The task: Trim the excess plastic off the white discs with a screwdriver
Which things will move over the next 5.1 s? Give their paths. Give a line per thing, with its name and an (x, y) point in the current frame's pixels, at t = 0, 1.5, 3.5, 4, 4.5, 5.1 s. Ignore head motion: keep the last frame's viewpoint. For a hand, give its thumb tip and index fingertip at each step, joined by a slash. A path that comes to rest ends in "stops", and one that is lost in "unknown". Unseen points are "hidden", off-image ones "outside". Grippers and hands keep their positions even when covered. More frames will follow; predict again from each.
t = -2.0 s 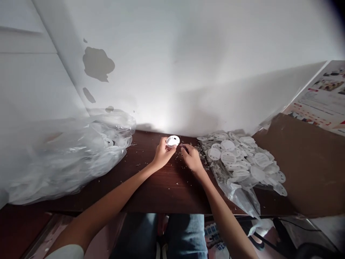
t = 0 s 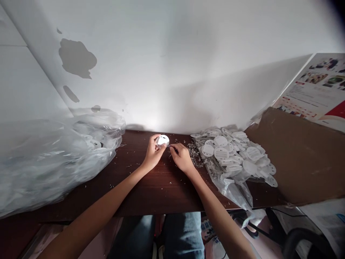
white plastic disc: (208, 150) (208, 150) (208, 150) (210, 148) (192, 147) (168, 145)
small purple-handled screwdriver: (171, 146) (184, 137) hidden hidden (192, 138) (185, 145)
left hand: (166, 145)/(160, 136) (165, 144)/(158, 139) (204, 125)/(200, 119) (207, 152)/(211, 150) unknown
right hand: (172, 148)/(168, 148) (186, 135)/(183, 140) (195, 131)/(191, 131) (172, 143)/(175, 134) (190, 139)/(187, 138) (182, 146)/(181, 145)

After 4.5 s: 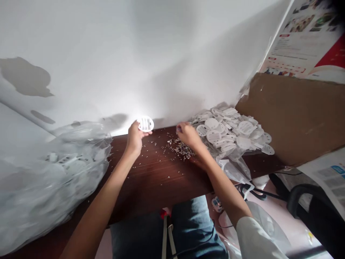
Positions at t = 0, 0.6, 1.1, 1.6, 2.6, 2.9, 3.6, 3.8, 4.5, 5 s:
white plastic disc: (183, 137) (159, 142) (157, 142) (157, 142) (158, 142) (159, 143) (163, 144) stops
small purple-handled screwdriver: (180, 129) (176, 137) (178, 136) (183, 134) (181, 137) (182, 134) (173, 137) (172, 137) (171, 138) (170, 141)
right hand: (178, 130)/(176, 130) (173, 139)/(172, 138) (175, 137)/(174, 137) (180, 136)/(179, 136) (179, 138)/(178, 140) (178, 136)/(178, 136) (163, 140)/(164, 138) (163, 140)/(164, 138) (163, 141)/(163, 139) (161, 141)/(163, 142)

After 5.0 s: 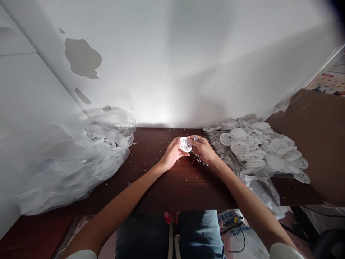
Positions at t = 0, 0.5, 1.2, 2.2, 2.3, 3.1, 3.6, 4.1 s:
white plastic disc: (185, 145) (183, 141) (180, 142) (170, 139) (171, 139) (176, 141) (177, 143) (175, 140)
small purple-handled screwdriver: (196, 141) (194, 143) (191, 146) (204, 135) (202, 137) (187, 145) (185, 146) (202, 136)
left hand: (180, 140)/(185, 140) (183, 143)/(183, 144) (181, 143)/(180, 146) (175, 135)/(174, 131) (175, 136)/(172, 131) (180, 143)/(177, 136) (182, 145)/(179, 138) (177, 138)/(172, 135)
right hand: (188, 139)/(187, 140) (186, 141)/(187, 141) (183, 144)/(184, 143) (199, 135)/(198, 133) (198, 137)/(198, 134) (185, 145)/(184, 145) (186, 147)/(185, 147) (200, 134)/(199, 135)

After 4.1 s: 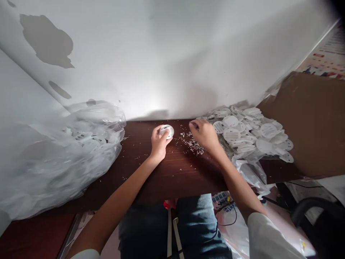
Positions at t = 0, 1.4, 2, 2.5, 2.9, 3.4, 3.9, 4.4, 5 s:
white plastic disc: (167, 132) (181, 142) (181, 141) (181, 142) (181, 142) (178, 143) (179, 144) (178, 143) (188, 150)
small purple-handled screwdriver: (194, 126) (193, 127) (189, 131) (189, 131) (185, 133) (183, 134) (184, 133) (184, 133) (201, 128)
left hand: (169, 130)/(164, 127) (176, 144)/(181, 144) (175, 142)/(177, 143) (175, 143)/(176, 145) (174, 143)/(176, 144) (175, 142)/(177, 139) (172, 141)/(177, 142) (175, 141)/(177, 140) (181, 150)/(185, 149)
right hand: (192, 125)/(191, 125) (186, 129)/(186, 129) (180, 134)/(179, 135) (179, 135)/(179, 135) (179, 136)/(180, 136) (179, 138)/(181, 139) (179, 137)/(180, 139) (179, 137)/(179, 139) (208, 117)/(198, 128)

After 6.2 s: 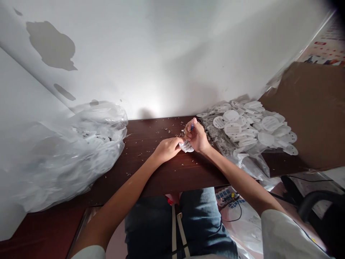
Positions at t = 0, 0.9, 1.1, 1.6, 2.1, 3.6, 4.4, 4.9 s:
white plastic disc: (187, 146) (185, 149) (185, 147) (188, 148) (167, 127) (171, 130) (171, 130) (167, 128)
small purple-handled screwdriver: (192, 129) (190, 132) (190, 132) (193, 128) (179, 133) (184, 137) (181, 139) (179, 132)
left hand: (180, 146)/(182, 145) (179, 146)/(181, 147) (179, 147)/(180, 148) (182, 147)/(185, 145) (172, 131)/(165, 127) (175, 132)/(171, 129) (175, 133)/(171, 130) (173, 131)/(167, 128)
right hand: (194, 118)/(191, 130) (194, 120)/(191, 131) (192, 121)/(190, 132) (197, 116)/(192, 128) (178, 133)/(178, 135) (179, 136)/(179, 134) (181, 138)/(178, 134) (178, 133)/(179, 134)

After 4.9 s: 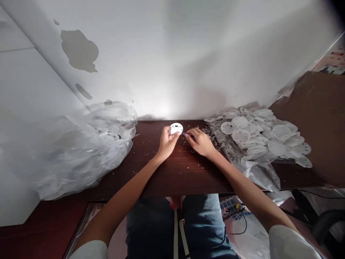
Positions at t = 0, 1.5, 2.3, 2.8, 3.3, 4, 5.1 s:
right hand: (186, 135)/(187, 136) (185, 136)/(185, 135) (184, 137)/(183, 137) (185, 137)/(183, 137) (182, 141)/(182, 143) (183, 136)/(185, 136) (184, 136)/(186, 135)

